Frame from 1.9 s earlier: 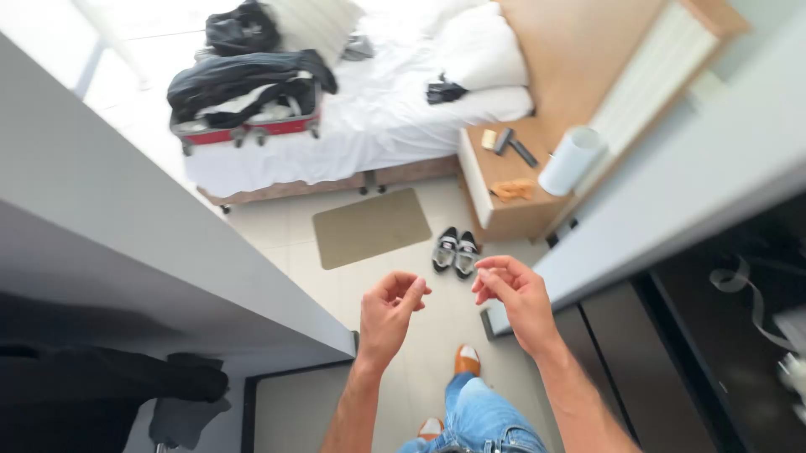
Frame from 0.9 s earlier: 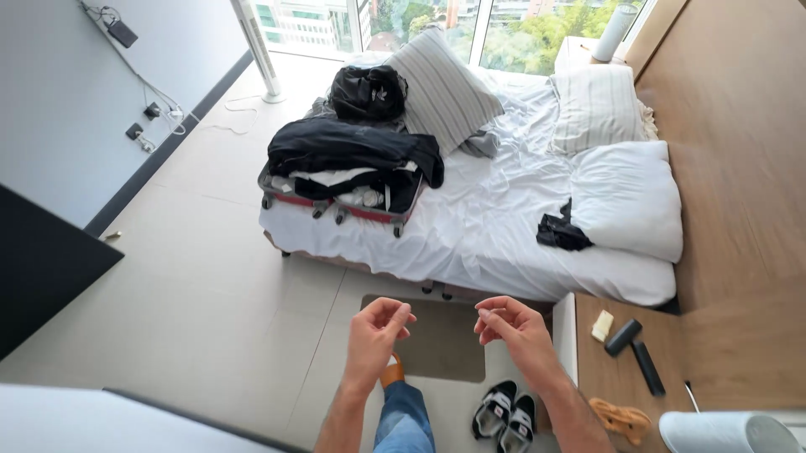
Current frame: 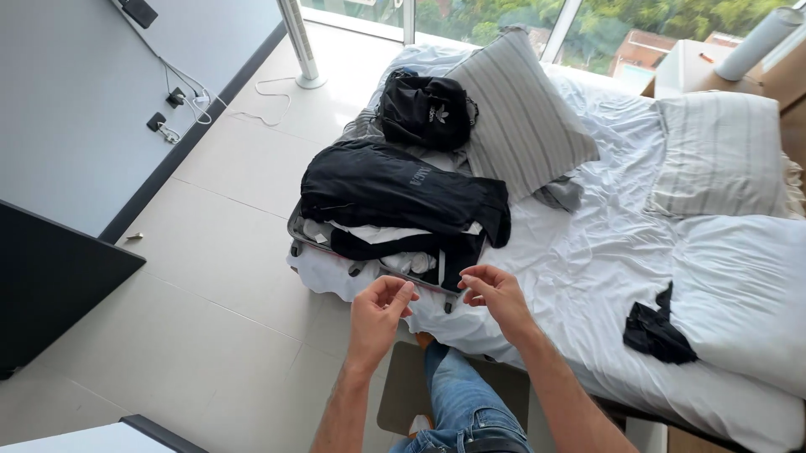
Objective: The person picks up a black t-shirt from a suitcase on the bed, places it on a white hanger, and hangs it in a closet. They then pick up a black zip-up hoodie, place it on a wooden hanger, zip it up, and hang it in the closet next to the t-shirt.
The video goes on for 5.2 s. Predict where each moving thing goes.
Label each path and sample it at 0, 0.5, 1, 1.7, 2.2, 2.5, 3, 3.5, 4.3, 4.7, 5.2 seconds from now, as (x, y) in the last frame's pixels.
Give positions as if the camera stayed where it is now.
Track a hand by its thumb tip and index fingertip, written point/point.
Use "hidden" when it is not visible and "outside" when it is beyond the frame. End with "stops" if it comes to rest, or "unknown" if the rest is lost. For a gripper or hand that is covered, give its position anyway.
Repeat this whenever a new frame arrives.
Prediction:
black Balenciaga t-shirt: (397, 189) (397, 189) (360, 157) (289, 133) (285, 277) (253, 379) (165, 343) (157, 349) (176, 349) (134, 369) (103, 332)
left hand: (411, 283)/(414, 289) (384, 230)/(386, 239) (375, 220)/(372, 226) (286, 220)/(303, 229) (223, 247)/(255, 259) (166, 352)/(190, 353) outside/(145, 441) (133, 383)/(138, 378) (174, 383)/(186, 387) (118, 414)/(121, 397) (114, 400)/(136, 393)
right hand: (468, 277)/(461, 276) (435, 243)/(439, 239) (399, 211)/(401, 199) (320, 233)/(307, 221) (323, 283)/(283, 255) (282, 252)/(273, 260) (131, 203)/(147, 204) (112, 240)/(134, 242) (181, 279)/(200, 271) (182, 296)/(204, 294) (112, 250)/(143, 251)

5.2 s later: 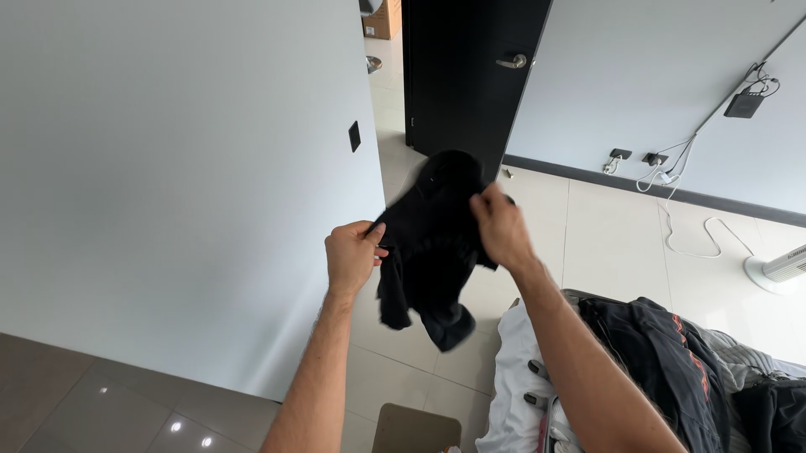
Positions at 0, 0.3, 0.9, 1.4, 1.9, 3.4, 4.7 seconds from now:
black Balenciaga t-shirt: (435, 245) (426, 263) (416, 255) (408, 254) (398, 255) (217, 321) outside
left hand: (381, 226)/(384, 235) (379, 233)/(382, 235) (344, 210)/(359, 226) (329, 198)/(343, 202) (317, 203)/(327, 214) (109, 325)/(128, 334) outside
right hand: (482, 192)/(484, 207) (474, 212)/(481, 225) (497, 193)/(492, 206) (479, 196)/(480, 208) (482, 184)/(481, 192) (247, 222)/(251, 233) outside

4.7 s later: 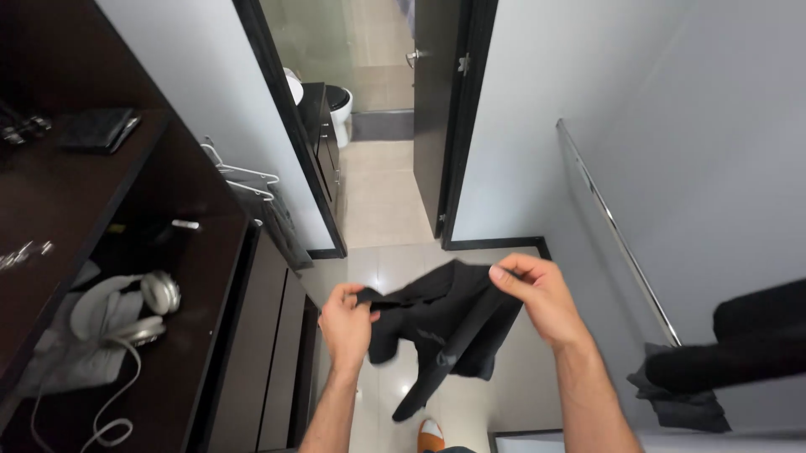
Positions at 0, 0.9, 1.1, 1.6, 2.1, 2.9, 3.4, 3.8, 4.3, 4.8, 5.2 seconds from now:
black Balenciaga t-shirt: (443, 325) (514, 218) (533, 186) (609, 144) (720, 146) (778, 197) (775, 195) (750, 199) (720, 221) (668, 243) (659, 226)
white plastic hanger: hidden hidden hidden outside outside outside outside hidden outside (724, 365) (741, 337)
left hand: (368, 298)/(365, 292) (514, 148)/(512, 156) (561, 117)/(556, 126) (663, 93)/(661, 98) outside outside outside outside outside outside outside
right hand: (491, 275)/(491, 283) (596, 210)/(589, 221) (638, 197)/(628, 212) (795, 163)/(779, 183) outside outside unknown

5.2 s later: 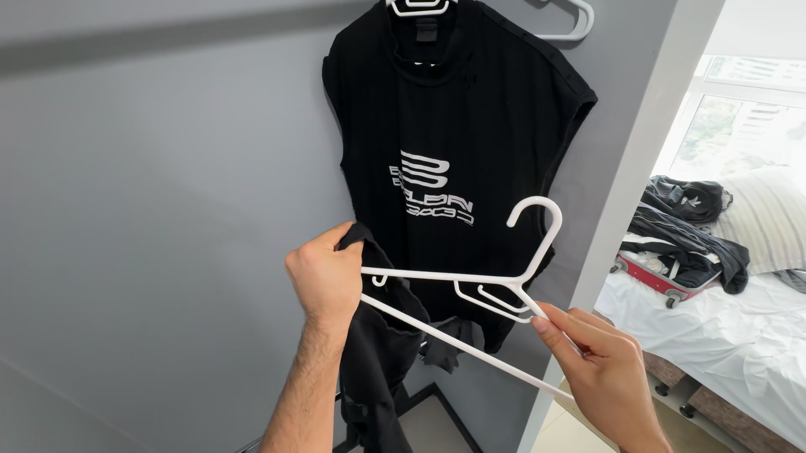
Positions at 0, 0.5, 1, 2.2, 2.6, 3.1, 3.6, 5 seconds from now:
black Balenciaga t-shirt: (378, 352) (416, 370) (414, 392) (403, 387) (445, 371) (431, 361) (441, 326) (432, 186)
white plastic hanger: (497, 299) (464, 313) (469, 336) (425, 300) (448, 273) (451, 250) (424, 209) (416, 19)
left hand: (353, 240)/(352, 221) (429, 285)/(427, 254) (477, 311)/(417, 320) (434, 275)/(382, 296) (334, 278)/(315, 315) (350, 251)/(341, 269) (388, 213)/(343, 232) (377, 175)/(375, 182)
right hand: (543, 323)/(539, 305) (494, 333)/(493, 317) (493, 345)/(474, 342) (462, 305)/(442, 279) (465, 276)/(465, 266) (481, 257)/(486, 255) (512, 248)/(509, 244) (490, 84)/(505, 79)

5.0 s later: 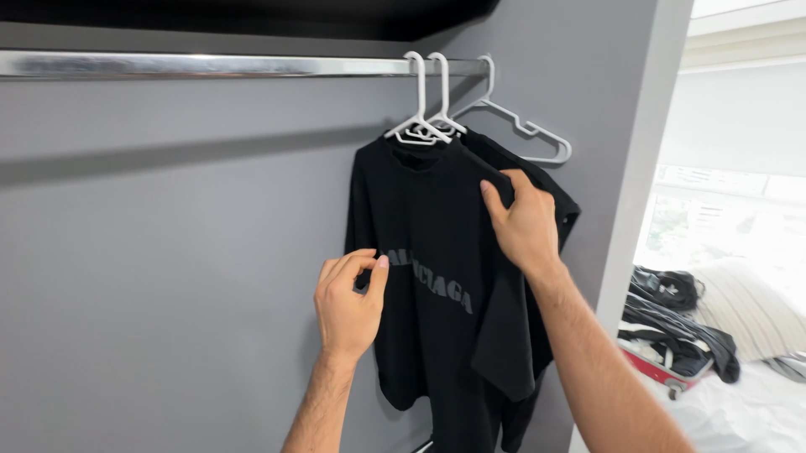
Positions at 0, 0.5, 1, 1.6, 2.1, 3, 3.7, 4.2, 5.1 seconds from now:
black Balenciaga t-shirt: (435, 271) (450, 274) (450, 274) (450, 274) (432, 271) (414, 280) (402, 302) (402, 302) hidden
black sleeveless shirt with white logo: (548, 208) (548, 208) (548, 208) (548, 208) (550, 244) (520, 236) (520, 236) hidden hidden
left hand: (384, 262)/(381, 268) (479, 318)/(477, 318) (509, 315)/(506, 319) (545, 323)/(519, 308) (516, 334)/(502, 326) (514, 374)/(511, 377) outside outside (768, 452)/outside
right hand: (485, 183)/(497, 179) (538, 336)/(543, 332) (594, 292)/(583, 303) (577, 375)/(568, 366) (578, 223)/(579, 223) (536, 237)/(539, 236) outside outside outside

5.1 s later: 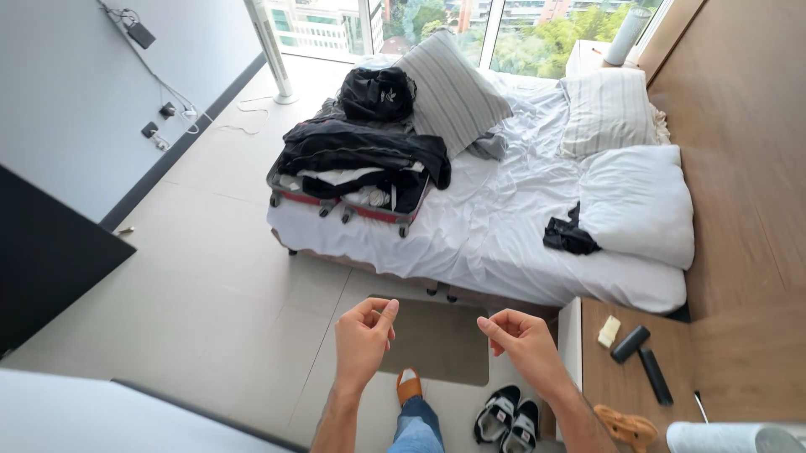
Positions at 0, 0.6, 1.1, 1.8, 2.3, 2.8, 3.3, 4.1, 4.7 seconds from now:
black zip-up hoodie with red lettering: (363, 148) (363, 148) (363, 148) (331, 164) (324, 93) (302, 97) (215, 45) (156, 126) (111, 364)
left hand: (395, 302)/(399, 311) (381, 187)/(383, 196) (350, 171)/(353, 180) (348, 179)/(351, 186) (341, 170)/(330, 156) (278, 129)/(281, 128) (156, 77)/(164, 84) (199, 264)/(173, 290) outside
right hand: (482, 320)/(484, 336) (427, 207)/(428, 217) (378, 193)/(382, 201) (382, 187)/(384, 191) (336, 175)/(333, 176) (353, 190)/(368, 185) (280, 70)/(279, 84) (105, 109)/(115, 126) (142, 311)/(92, 322)

